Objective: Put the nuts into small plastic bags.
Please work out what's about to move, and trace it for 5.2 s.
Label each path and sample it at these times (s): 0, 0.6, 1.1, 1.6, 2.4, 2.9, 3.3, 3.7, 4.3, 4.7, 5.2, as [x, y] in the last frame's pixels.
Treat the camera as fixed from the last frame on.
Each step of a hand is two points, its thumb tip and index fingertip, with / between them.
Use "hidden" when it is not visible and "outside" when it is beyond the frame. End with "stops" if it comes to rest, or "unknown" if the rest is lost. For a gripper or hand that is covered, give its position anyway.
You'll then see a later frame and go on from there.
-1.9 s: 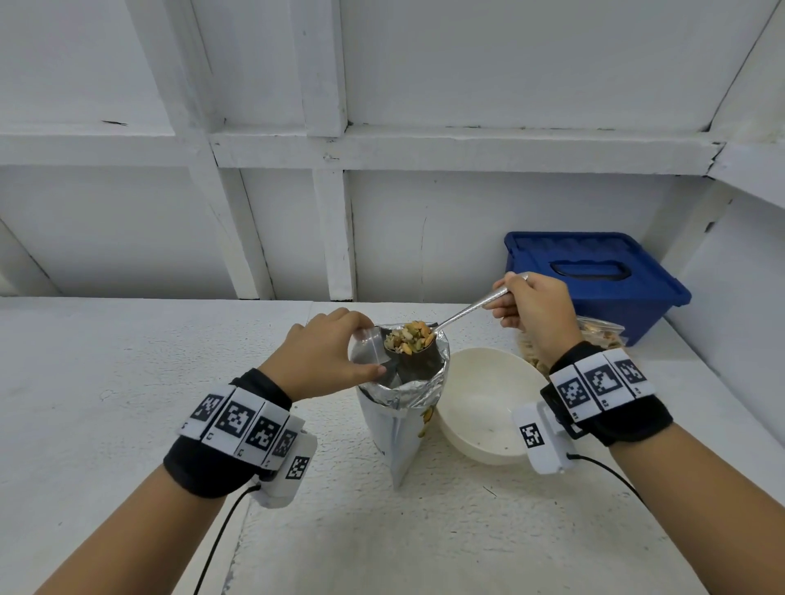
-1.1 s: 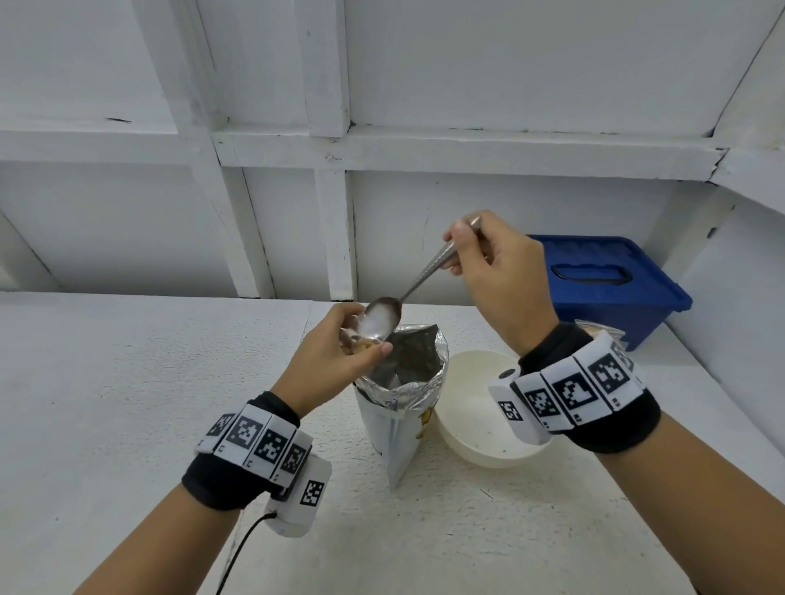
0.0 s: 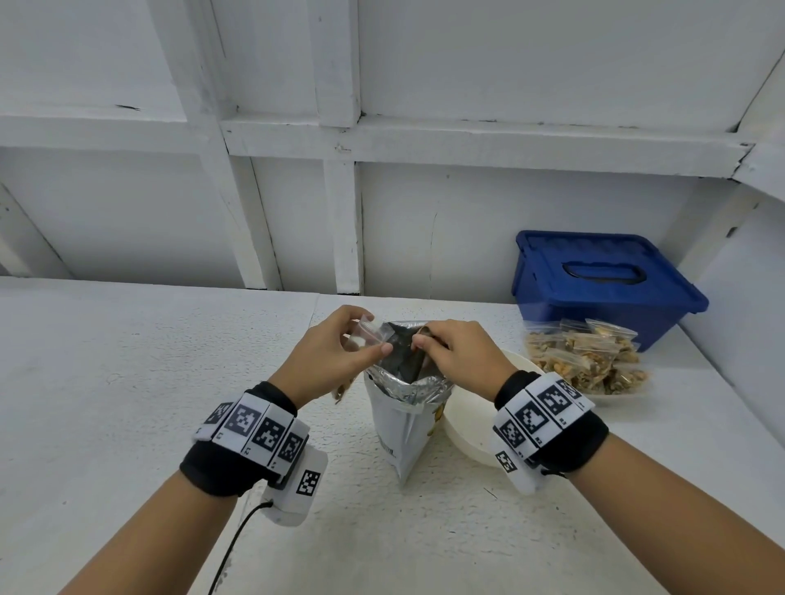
metal spoon: [422, 359] [441, 348] [468, 323] [461, 312] [434, 262] [427, 330] [424, 364] [445, 352] [472, 305] [455, 292] [437, 255]
small clear plastic bag: [357, 346] [364, 341] [369, 344] [377, 341] [355, 338] [356, 340] [356, 345] [355, 347] [366, 345] [381, 335] [357, 335]
left hand: [389, 341]/[375, 316] [389, 343]/[378, 318] [390, 357]/[381, 318] [405, 360]/[394, 316] [383, 341]/[371, 313] [383, 341]/[376, 314] [389, 346]/[381, 320] [385, 350]/[378, 323] [393, 357]/[382, 313] [407, 350]/[393, 309] [385, 338]/[371, 311]
right hand: [414, 332]/[417, 347] [476, 294]/[463, 314] [517, 278]/[499, 294] [514, 269]/[496, 283] [477, 200]/[459, 213] [418, 335]/[411, 338] [421, 334]/[417, 347] [477, 296]/[465, 317] [531, 262]/[514, 273] [501, 241]/[487, 258] [487, 180]/[471, 202]

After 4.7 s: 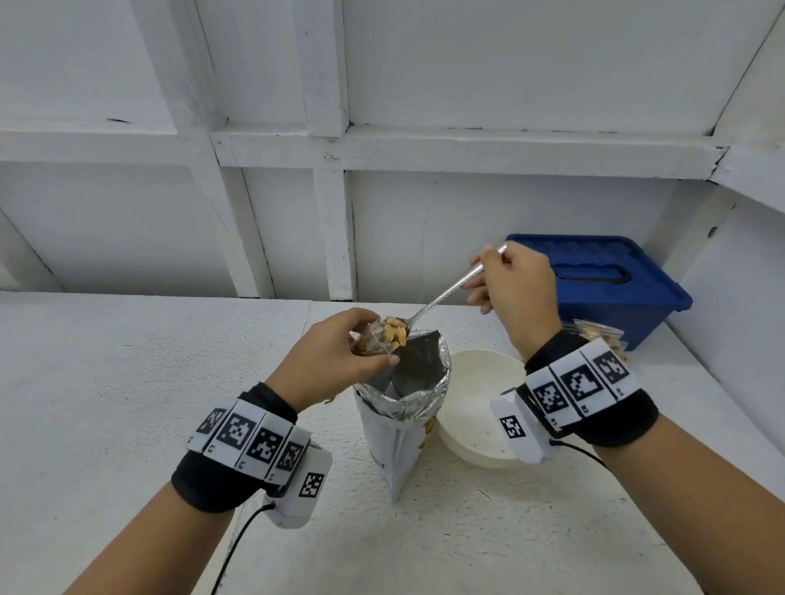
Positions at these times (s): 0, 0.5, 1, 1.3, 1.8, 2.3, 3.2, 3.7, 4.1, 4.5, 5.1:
metal spoon: [443, 296] [421, 260] [517, 370] [501, 411] [515, 402] stops
small clear plastic bag: [372, 340] [348, 341] [340, 326] [350, 321] [392, 303] [420, 307] [429, 314] [496, 306] [642, 310] [619, 334] [614, 304]
left hand: [398, 354]/[383, 314] [376, 343]/[362, 316] [361, 311]/[352, 290] [371, 307]/[362, 285] [414, 262]/[394, 245] [404, 263]/[419, 268] [409, 273]/[418, 275] [398, 282]/[403, 273] [316, 372]/[310, 357] [319, 399]/[301, 376] [321, 397]/[304, 375]
right hand: [486, 245]/[473, 261] [469, 187]/[454, 208] [583, 329]/[570, 337] [550, 372]/[547, 380] [456, 305]/[457, 291] [435, 305]/[434, 302] [460, 274]/[452, 275] [517, 276]/[508, 277] [666, 294]/[659, 292] [630, 330]/[632, 331] [633, 304]/[627, 296]

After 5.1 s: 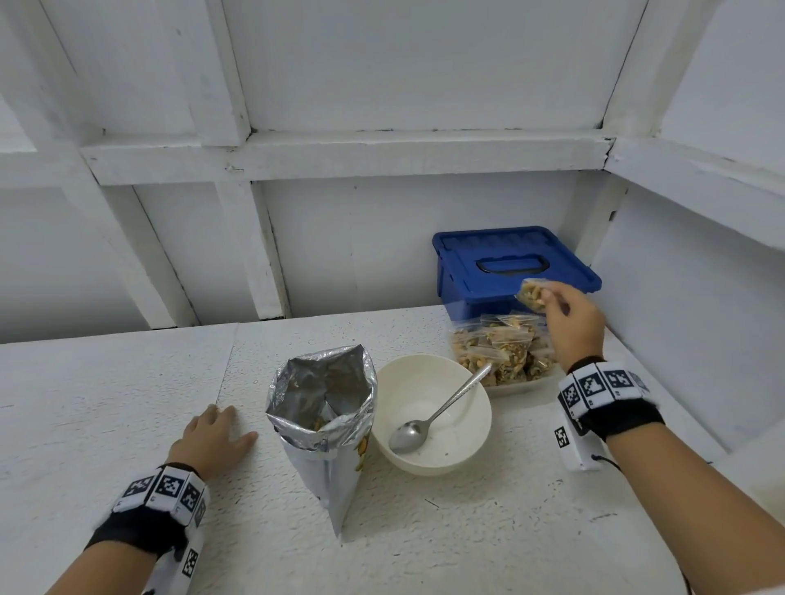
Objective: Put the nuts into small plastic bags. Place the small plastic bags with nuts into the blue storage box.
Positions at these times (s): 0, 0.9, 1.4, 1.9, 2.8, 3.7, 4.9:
small clear plastic bag: [532, 294] [483, 340] hidden hidden hidden hidden hidden
mixed nuts foil pouch: [324, 436] [324, 436] [324, 436] [311, 407] [298, 415] [256, 350] [265, 408]
left hand: [253, 429]/[233, 408] [254, 429]/[234, 404] [254, 417]/[248, 401] [285, 403]/[281, 394] [273, 394]/[276, 389] [170, 335]/[168, 346] [237, 375]/[245, 372]
right hand: [548, 293]/[543, 285] [481, 340]/[467, 331] [350, 397]/[342, 373] [313, 369]/[315, 372] [292, 380]/[310, 373] [342, 350]/[336, 328] [296, 395]/[291, 401]

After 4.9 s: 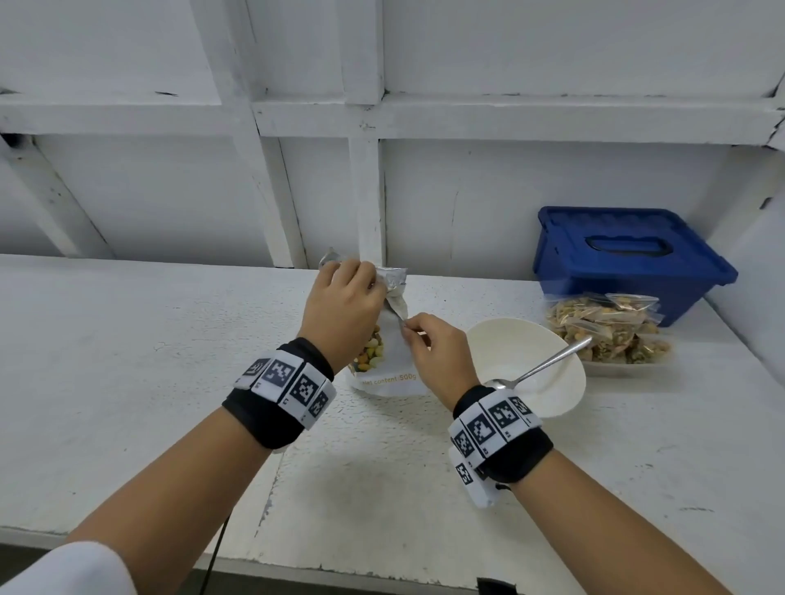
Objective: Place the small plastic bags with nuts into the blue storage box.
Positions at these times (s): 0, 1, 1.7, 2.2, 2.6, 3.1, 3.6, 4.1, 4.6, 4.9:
mixed nuts foil pouch: [378, 334] [377, 341] [377, 342] [363, 349] [363, 353] [379, 348] [387, 336] [396, 337] [395, 343] [389, 344]
left hand: [361, 300]/[367, 300] [385, 276]/[388, 278] [326, 310]/[329, 306] [378, 314]/[371, 294] [391, 275]/[378, 288] [340, 291]/[335, 295] [332, 259]/[334, 266] [347, 305]/[351, 282] [325, 291]/[341, 295] [315, 282]/[337, 281]
right hand: [405, 327]/[399, 332] [400, 318]/[397, 312] [434, 321]/[427, 323] [410, 320]/[405, 322] [403, 329]/[403, 339] [430, 332]/[434, 338] [450, 326]/[449, 329] [449, 308]/[444, 302] [452, 303]/[446, 296] [446, 300]/[441, 296]

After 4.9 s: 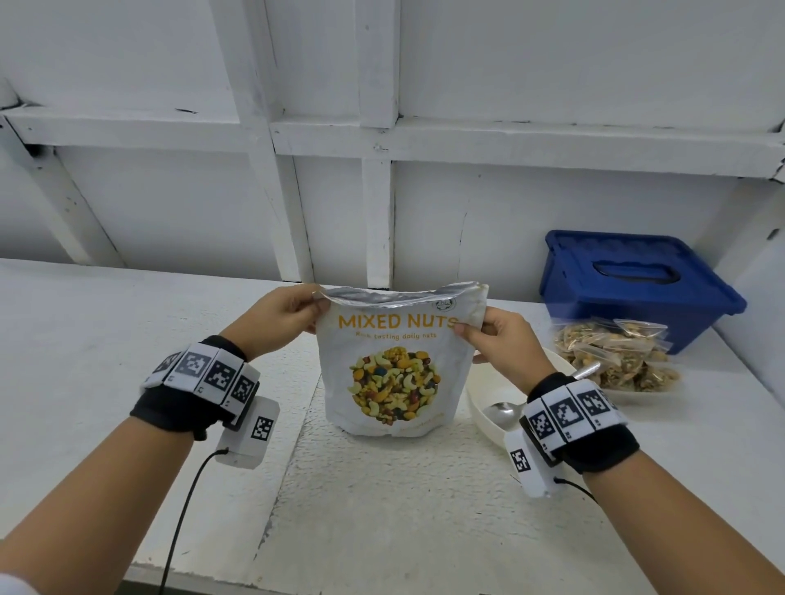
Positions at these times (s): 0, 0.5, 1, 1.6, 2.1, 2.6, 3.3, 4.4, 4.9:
metal spoon: [520, 406] [520, 406] [520, 406] [520, 406] [520, 406] [520, 406] [520, 406] [520, 406] [518, 360]
mixed nuts foil pouch: [396, 363] [401, 361] [395, 366] [398, 366] [402, 368] [399, 369] [406, 371] [404, 361] [380, 280]
white bowl: [521, 400] [521, 400] [521, 400] [521, 400] [521, 400] [521, 400] [521, 400] [521, 400] [505, 365]
left hand: [326, 300]/[348, 300] [342, 306]/[343, 313] [326, 290]/[326, 302] [345, 295]/[343, 302] [360, 296]/[357, 303] [369, 293]/[371, 295] [398, 305]/[394, 307] [350, 321]/[355, 319] [329, 235]/[338, 231]
right hand: [456, 322]/[451, 317] [466, 299]/[450, 304] [467, 300]/[463, 304] [458, 300]/[456, 304] [449, 299]/[448, 306] [435, 296]/[435, 300] [416, 297]/[418, 304] [565, 387]/[582, 373] [562, 400]/[549, 380]

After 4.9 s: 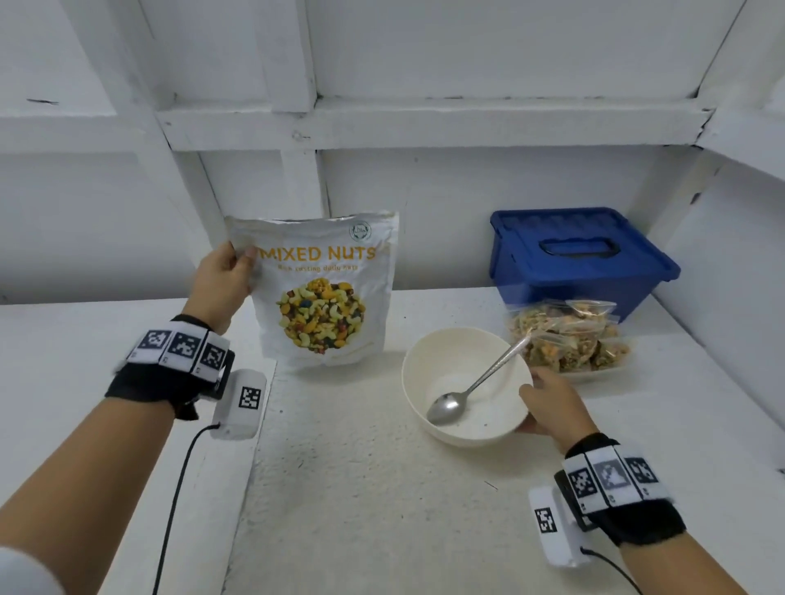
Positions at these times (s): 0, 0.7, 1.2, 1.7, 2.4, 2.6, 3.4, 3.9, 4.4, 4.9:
metal spoon: [481, 379] [335, 321] [351, 317] stops
mixed nuts foil pouch: [319, 291] [322, 253] stops
white bowl: [467, 386] [320, 329] stops
blue storage box: [575, 285] [575, 285] [575, 285] [570, 283] [538, 266] [522, 271] [446, 486] [436, 486] [437, 496] [412, 445]
blue box lid with black handle: [580, 245] [580, 245] [580, 245] [575, 243] [542, 229] [528, 233] [443, 407] [436, 424] [444, 427] [666, 439]
left hand: [250, 246]/[261, 240] [268, 220]/[275, 213] [294, 209]/[273, 186] [520, 235]/[501, 229] [479, 239]/[467, 220] [455, 250]/[443, 224] [326, 415]/[324, 388] [317, 398]/[330, 394] [301, 381]/[334, 387] [320, 393]/[316, 366]
right hand: [525, 393]/[510, 373] [373, 337]/[369, 323] [445, 277]/[442, 274] [655, 242]/[660, 237] [630, 239]/[624, 247] [618, 247]/[615, 253] [570, 422]/[580, 434] [493, 436]/[496, 392] [430, 533]/[419, 410] [671, 558]/[639, 432]

